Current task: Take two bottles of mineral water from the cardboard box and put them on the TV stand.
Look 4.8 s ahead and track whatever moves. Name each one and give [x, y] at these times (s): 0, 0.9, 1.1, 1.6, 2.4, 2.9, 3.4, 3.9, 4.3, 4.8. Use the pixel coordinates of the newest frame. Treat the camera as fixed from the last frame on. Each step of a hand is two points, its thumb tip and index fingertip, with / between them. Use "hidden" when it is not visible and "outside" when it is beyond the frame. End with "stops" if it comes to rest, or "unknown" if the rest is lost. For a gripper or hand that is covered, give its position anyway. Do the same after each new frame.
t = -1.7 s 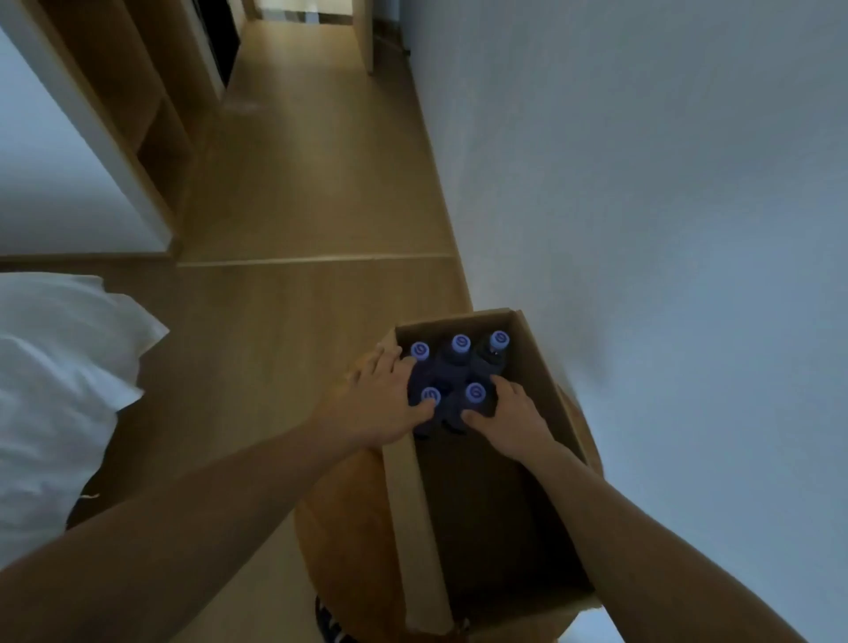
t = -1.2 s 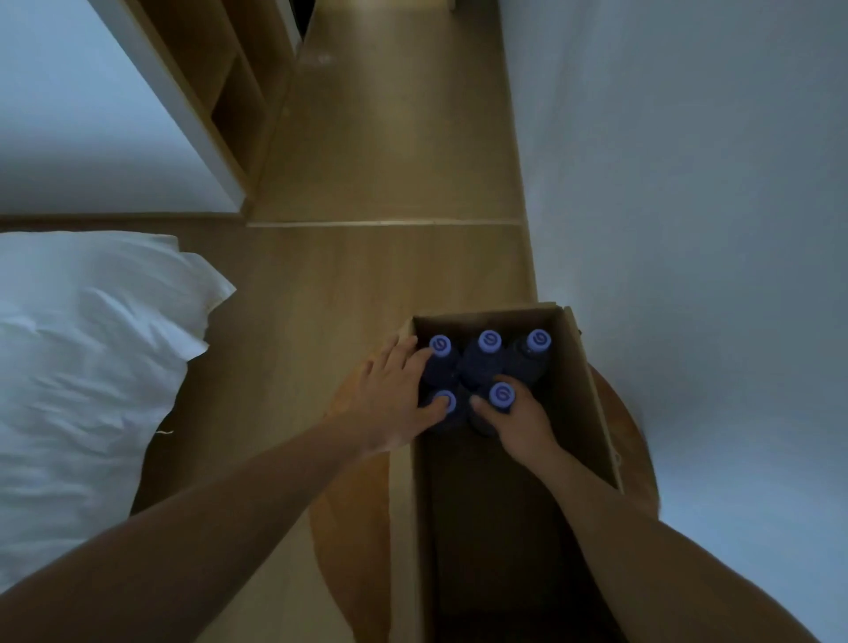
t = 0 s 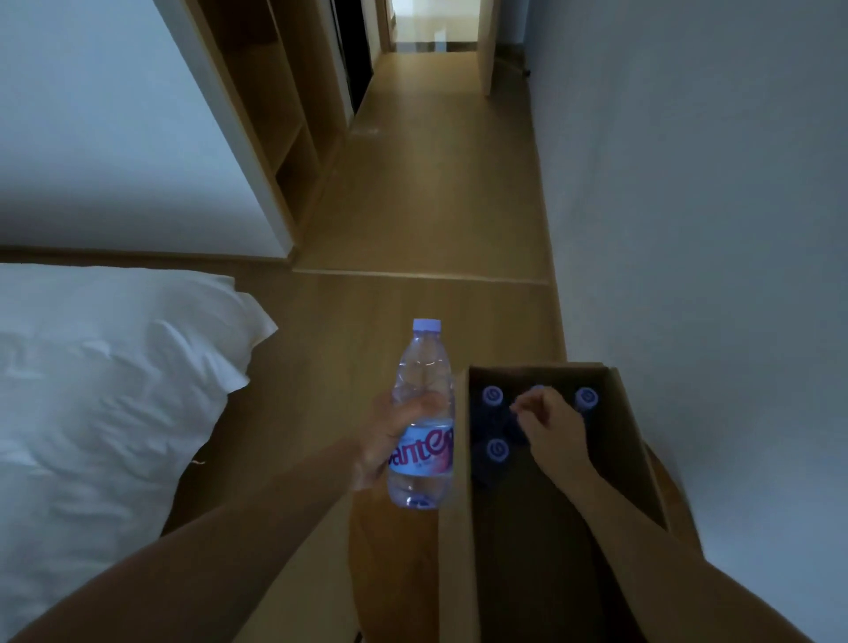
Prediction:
clear water bottle with purple cap: [423, 418] [403, 434] [393, 431] [408, 485] hidden hidden hidden hidden hidden hidden
clear water bottle with purple cap: [492, 461] [511, 442] [516, 450] [615, 572] hidden hidden hidden hidden hidden hidden
left hand: [451, 411]/[447, 412] [435, 423]/[431, 429] [432, 429]/[424, 424] [460, 472]/[453, 483] unknown
right hand: [519, 416]/[518, 409] [490, 448]/[526, 404] [503, 434]/[525, 403] [656, 484]/[645, 478] unknown

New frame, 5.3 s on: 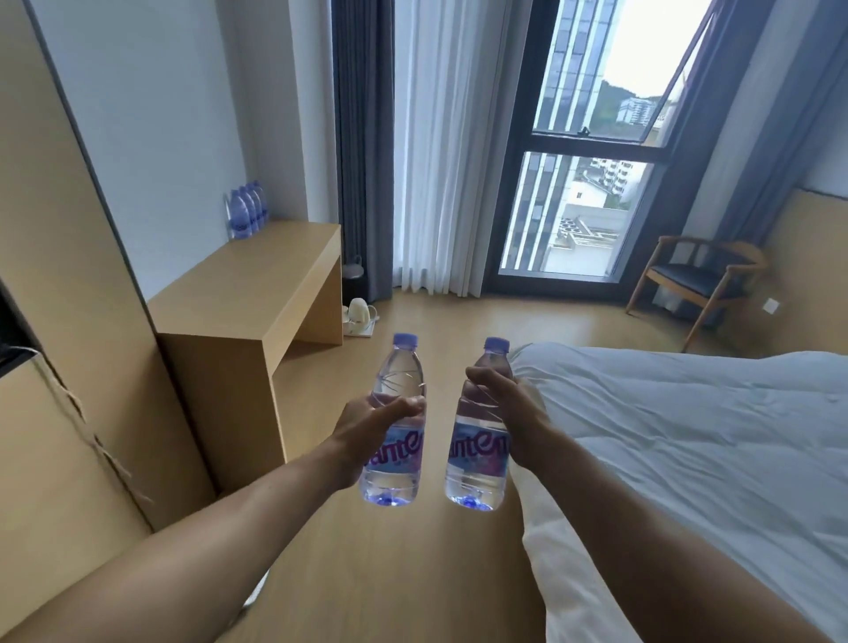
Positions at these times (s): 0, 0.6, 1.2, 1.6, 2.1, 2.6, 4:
clear water bottle with purple cap: [395, 423] [447, 295] [443, 242] [421, 214] [390, 195] [332, 184] [276, 200]
clear water bottle with purple cap: [482, 426] [498, 312] [481, 252] [457, 227] [413, 203] [349, 191] [282, 196]
left hand: [424, 403]/[420, 409] [467, 281]/[459, 294] [456, 233]/[450, 244] [431, 206]/[427, 215] [398, 188]/[389, 201] [335, 180]/[329, 190] [275, 212]/[262, 210]
right hand: [464, 371]/[468, 378] [489, 271]/[490, 279] [473, 223]/[474, 229] [448, 201]/[451, 207] [405, 182]/[406, 188] [339, 174]/[341, 180] [275, 200]/[273, 196]

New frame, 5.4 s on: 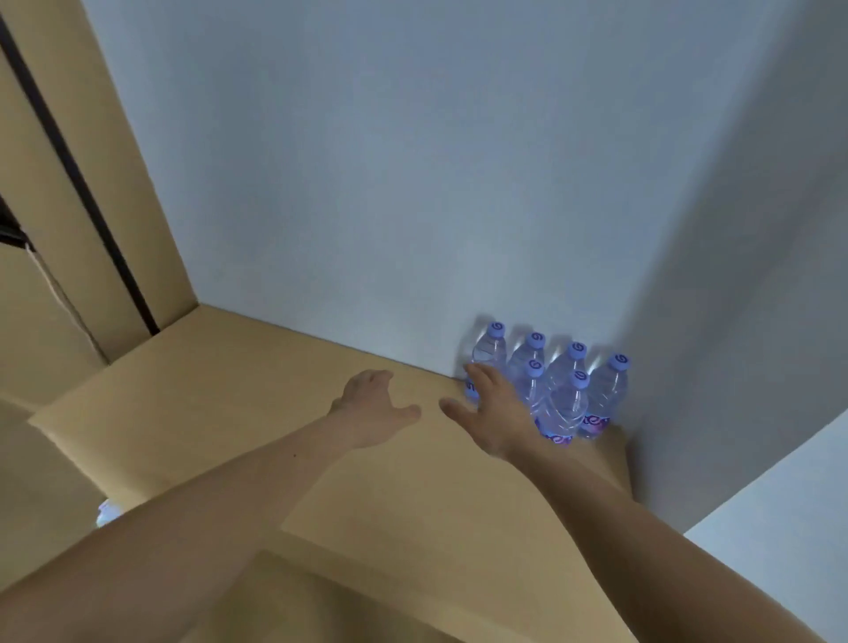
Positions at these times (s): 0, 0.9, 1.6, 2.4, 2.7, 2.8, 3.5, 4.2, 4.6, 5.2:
left hand: [421, 406]/[387, 369] outside outside outside outside outside outside outside outside outside
right hand: [443, 398]/[468, 362] outside outside outside outside outside outside outside outside outside

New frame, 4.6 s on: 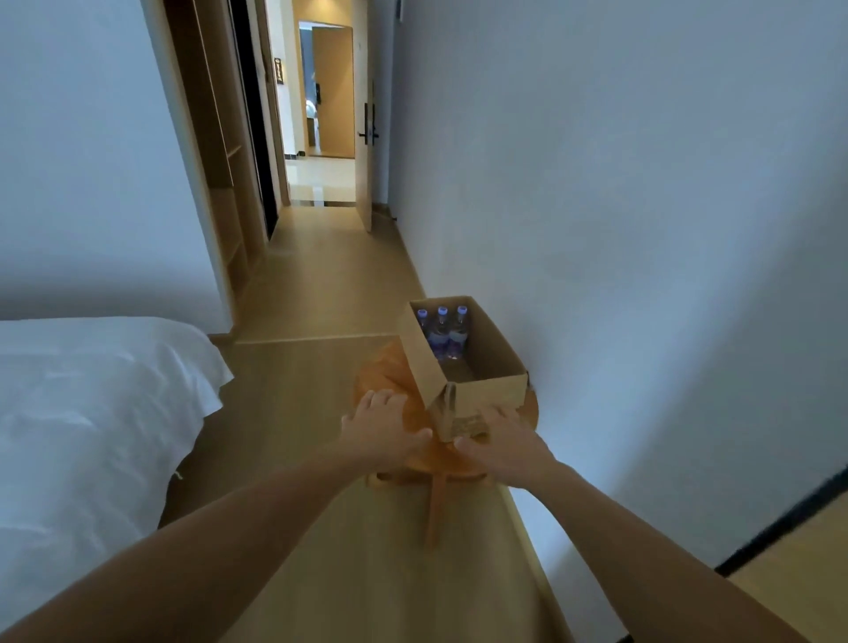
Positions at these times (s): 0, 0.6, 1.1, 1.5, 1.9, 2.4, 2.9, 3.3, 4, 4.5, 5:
clear water bottle with purple cap: [423, 329] [423, 329] [423, 329] [421, 325] [421, 329] [429, 290] [420, 295] [411, 302] [404, 292] [423, 260] [493, 279]
clear water bottle with purple cap: [440, 333] [440, 333] [440, 333] [440, 333] [440, 333] [440, 333] [440, 333] [435, 332] [436, 324] [465, 275] [536, 301]
left hand: [429, 428]/[403, 390] [435, 320]/[415, 307] [414, 301]/[399, 297] [401, 311]/[385, 308] [399, 319]/[384, 317] [418, 295]/[405, 293] [432, 280]/[429, 289] [423, 287]/[420, 295] [416, 278]/[412, 285] [438, 247]/[432, 256] [512, 265]/[505, 274]
right hand: [455, 435]/[474, 409] [445, 315]/[452, 306] [422, 302]/[429, 301] [414, 315]/[420, 310] [415, 320]/[417, 318] [425, 271]/[429, 271] [428, 261]/[426, 262] [429, 323]/[435, 315] [428, 315]/[436, 309] [464, 242]/[467, 248] [538, 260]/[537, 271]

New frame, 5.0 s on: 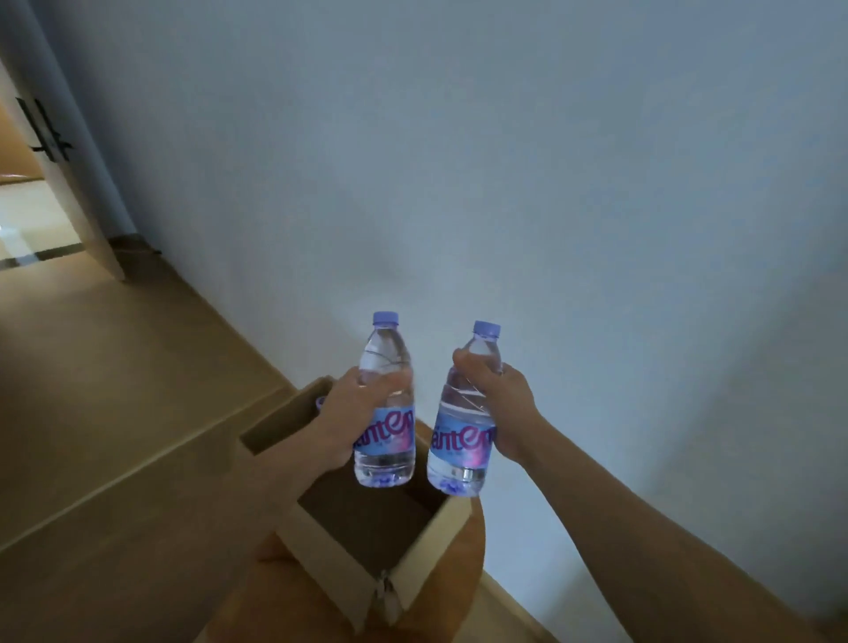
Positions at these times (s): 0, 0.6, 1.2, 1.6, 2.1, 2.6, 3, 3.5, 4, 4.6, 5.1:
clear water bottle with purple cap: [384, 402] [692, 575] hidden hidden hidden hidden hidden hidden hidden hidden hidden
clear water bottle with purple cap: [466, 411] outside hidden hidden hidden hidden hidden hidden hidden hidden hidden
left hand: [409, 375]/[402, 388] [769, 593]/[731, 573] unknown
right hand: [454, 359]/[455, 372] outside unknown

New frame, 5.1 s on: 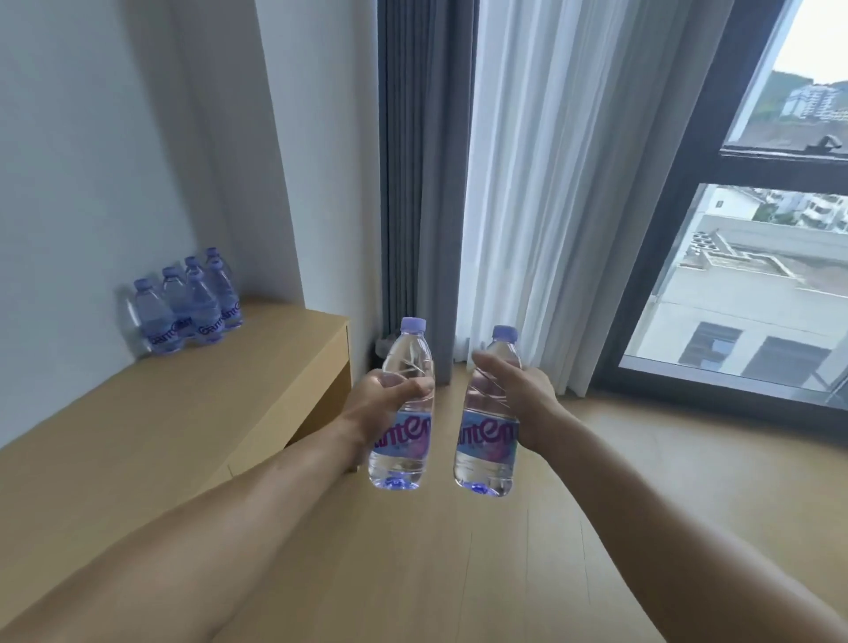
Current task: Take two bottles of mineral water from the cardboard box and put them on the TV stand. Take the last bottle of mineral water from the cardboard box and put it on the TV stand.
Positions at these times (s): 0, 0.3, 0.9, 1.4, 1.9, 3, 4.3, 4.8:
clear water bottle with purple cap: [403, 406] [371, 344] [310, 283] [265, 273] [209, 299] [186, 320] stops
clear water bottle with purple cap: [490, 414] [436, 344] [352, 274] [305, 250] [266, 263] [251, 277] [269, 250] hidden
left hand: [434, 387]/[420, 390] [391, 322]/[378, 331] [325, 263]/[314, 279] [273, 260]/[269, 267] [221, 283]/[197, 299] [202, 316]/[172, 319] [225, 309]/[174, 317] [201, 487]/[115, 557]
right hand: [468, 356]/[474, 369] [414, 301]/[420, 313] [330, 248]/[337, 259] [278, 241]/[286, 249] [245, 257]/[243, 264] [237, 280]/[242, 271] [233, 293]/[207, 275] [213, 456]/[134, 449]

